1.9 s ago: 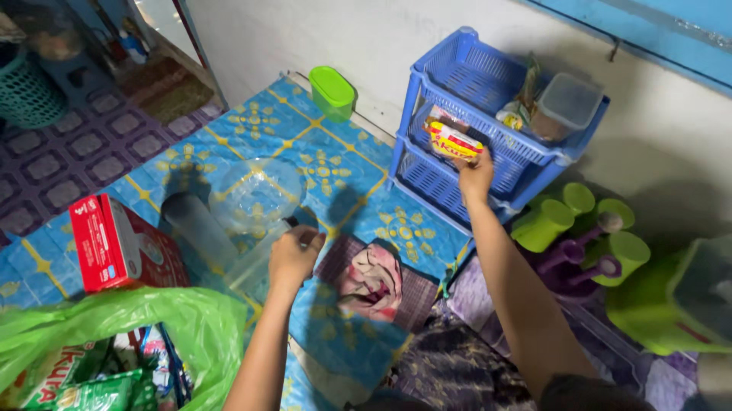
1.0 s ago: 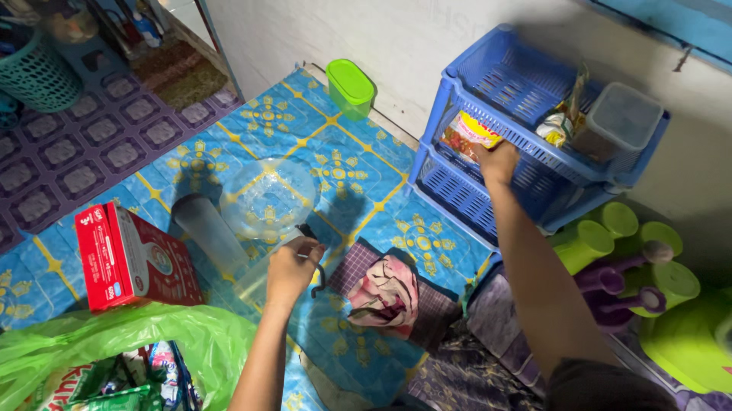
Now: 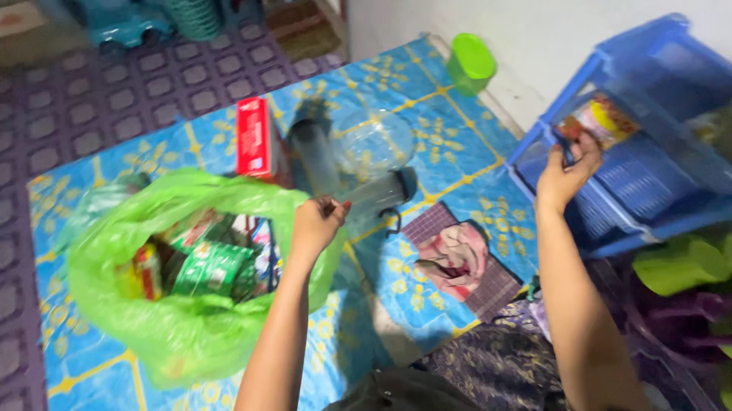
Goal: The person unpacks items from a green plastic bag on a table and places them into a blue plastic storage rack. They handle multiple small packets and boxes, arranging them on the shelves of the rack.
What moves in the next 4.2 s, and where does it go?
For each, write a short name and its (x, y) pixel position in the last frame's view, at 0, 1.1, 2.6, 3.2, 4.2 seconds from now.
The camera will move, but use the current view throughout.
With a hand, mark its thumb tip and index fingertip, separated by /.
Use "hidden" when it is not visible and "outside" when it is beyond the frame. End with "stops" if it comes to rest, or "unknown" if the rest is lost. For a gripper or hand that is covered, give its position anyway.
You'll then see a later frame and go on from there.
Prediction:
yellow Sakura noodle packet: hidden hidden hidden (337, 210) (524, 179)
left hand: (344, 206)/(340, 216) (172, 233)/(168, 231) (220, 236)/(221, 233) (305, 214)/(310, 203) (478, 211)/(480, 199)
right hand: (555, 147)/(582, 136) (396, 190)/(395, 179) (385, 201)/(381, 191) (383, 210)/(372, 225) (544, 189)/(548, 176)

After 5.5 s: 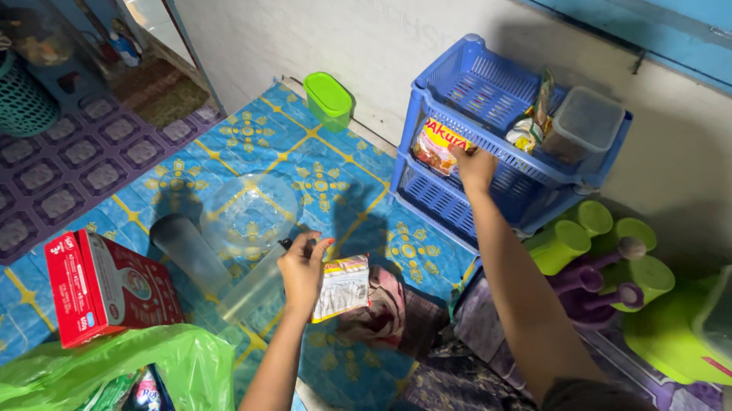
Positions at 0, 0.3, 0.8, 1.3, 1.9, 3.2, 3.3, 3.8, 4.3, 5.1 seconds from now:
yellow Sakura noodle packet: (341, 288) (346, 286) (351, 287) (369, 266) (387, 223) (460, 153) (456, 148) (449, 149) (442, 147) (447, 144)
left hand: (329, 240)/(319, 237) (323, 237)/(318, 238) (319, 237)/(318, 242) (317, 228)/(322, 241) (342, 232)/(366, 241) (412, 153)/(407, 123) (406, 153)/(397, 123) (411, 149)/(403, 113) (410, 146)/(407, 119) (460, 168)/(466, 134)
right hand: (451, 150)/(465, 147) (452, 152)/(468, 151) (451, 153)/(469, 154) (437, 198)/(433, 196) (415, 226)/(412, 211) (470, 171)/(480, 163) (466, 166)/(477, 157) (454, 162)/(466, 152) (446, 161)/(457, 160) (460, 176)/(475, 153)

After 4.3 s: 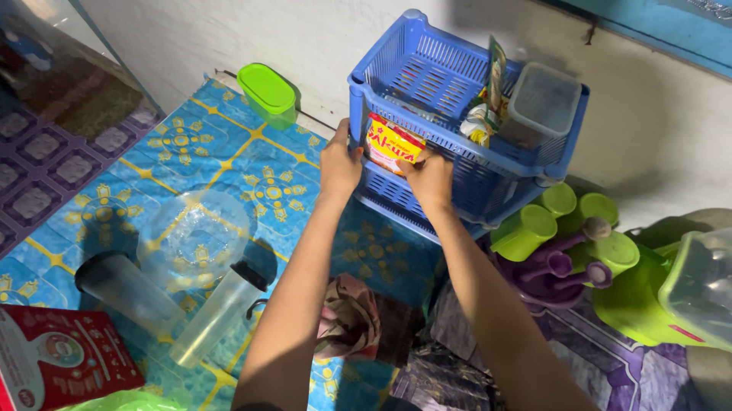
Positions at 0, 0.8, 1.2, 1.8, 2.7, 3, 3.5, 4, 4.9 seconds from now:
green plastic bag: (128, 403) (128, 403) (128, 403) (128, 403) outside outside outside outside outside
left hand: (359, 149)/(351, 121) (415, 169)/(415, 133) (405, 162)/(400, 130) (374, 185)/(368, 147) outside outside outside outside outside
right hand: (399, 160)/(412, 158) (417, 170)/(431, 144) (420, 173)/(426, 142) (440, 159)/(434, 142) outside outside outside outside outside

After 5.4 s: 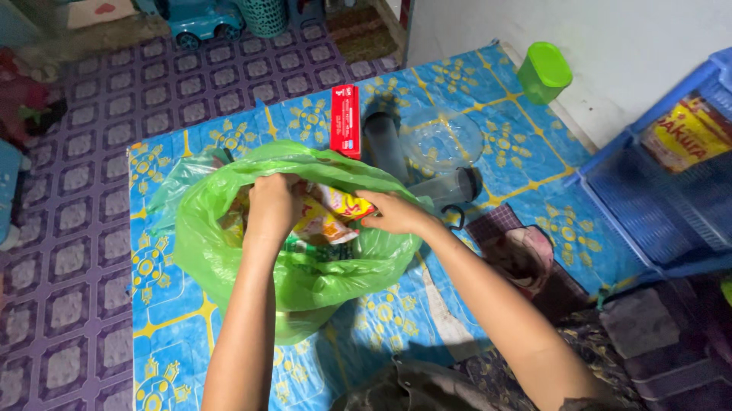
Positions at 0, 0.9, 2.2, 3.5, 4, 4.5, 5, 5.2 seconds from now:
yellow Sakura noodle packet: (347, 203) (613, 205) (722, 201) (729, 204) (730, 203) outside stops
yellow Sakura noodle packet: (320, 221) (476, 240) (499, 251) (497, 248) (493, 246) (481, 245) (487, 241) (498, 233)
left hand: (298, 188)/(303, 181) (475, 203)/(484, 196) (524, 224)/(523, 216) (513, 225)/(515, 217) (507, 224)/(504, 218) (479, 237)/(478, 222) (493, 260)/(481, 215) (508, 239)/(496, 211)
right hand: (364, 220)/(354, 191) (644, 216)/(626, 205) outside (708, 193)/(705, 193) (718, 191)/(721, 191) (697, 199)/(709, 192) (601, 246)/(603, 237) (583, 256)/(584, 246)

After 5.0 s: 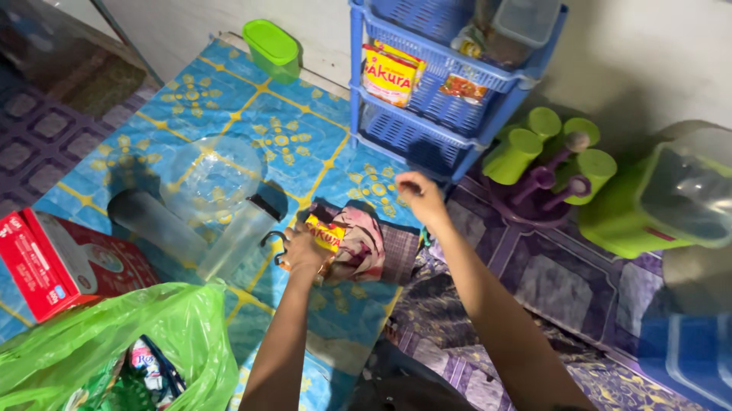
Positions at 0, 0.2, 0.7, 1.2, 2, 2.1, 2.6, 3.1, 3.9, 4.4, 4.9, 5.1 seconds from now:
yellow Sakura noodle packet: (324, 237) (326, 227) (393, 183) (445, 106) (456, 95) stops
green plastic bag: (120, 348) (120, 348) (120, 348) (120, 348) (120, 348) (120, 348) (120, 348) (120, 348) outside (106, 386) (74, 410) (72, 409)
left hand: (334, 256)/(299, 223) (331, 232)/(306, 214) (378, 189)/(376, 170) (367, 199)/(357, 182) (337, 204)/(331, 191) (338, 204)/(332, 192) (336, 207)/(331, 195) (315, 206)/(308, 195) (67, 399)/(67, 397) outside outside outside
right hand: (400, 190)/(397, 181) (392, 207)/(389, 198) (404, 195)/(406, 173) (456, 124)/(466, 108) (479, 85)/(487, 87) (480, 85)/(486, 88) (480, 84)/(495, 89) (424, 109)/(444, 95) (154, 303)/(146, 304) (110, 364)/(46, 354) (81, 346)/(19, 323) (95, 344)/(38, 323)

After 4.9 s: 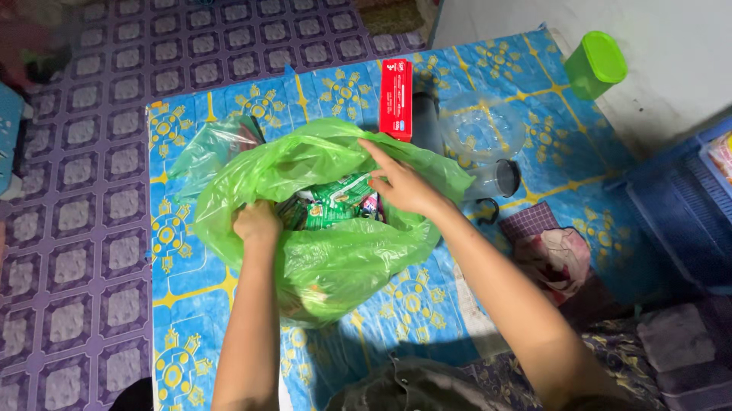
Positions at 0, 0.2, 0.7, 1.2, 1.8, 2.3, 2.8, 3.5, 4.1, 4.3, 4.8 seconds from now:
yellow Sakura noodle packet: hidden hidden (308, 180) (437, 218) (639, 272) outside outside outside outside outside outside
green plastic bag: (326, 217) (326, 216) (323, 216) (309, 208) stops
left hand: (268, 212)/(266, 209) (267, 209)/(264, 208) (283, 190)/(282, 188) (384, 198)/(423, 192) (575, 249)/(615, 251) (729, 260)/outside outside outside outside outside (640, 194)/(650, 180)
right hand: (375, 182)/(364, 138) (383, 187)/(372, 148) (403, 197)/(387, 167) (449, 179)/(432, 176) (609, 257)/(596, 237) outside outside outside outside outside outside

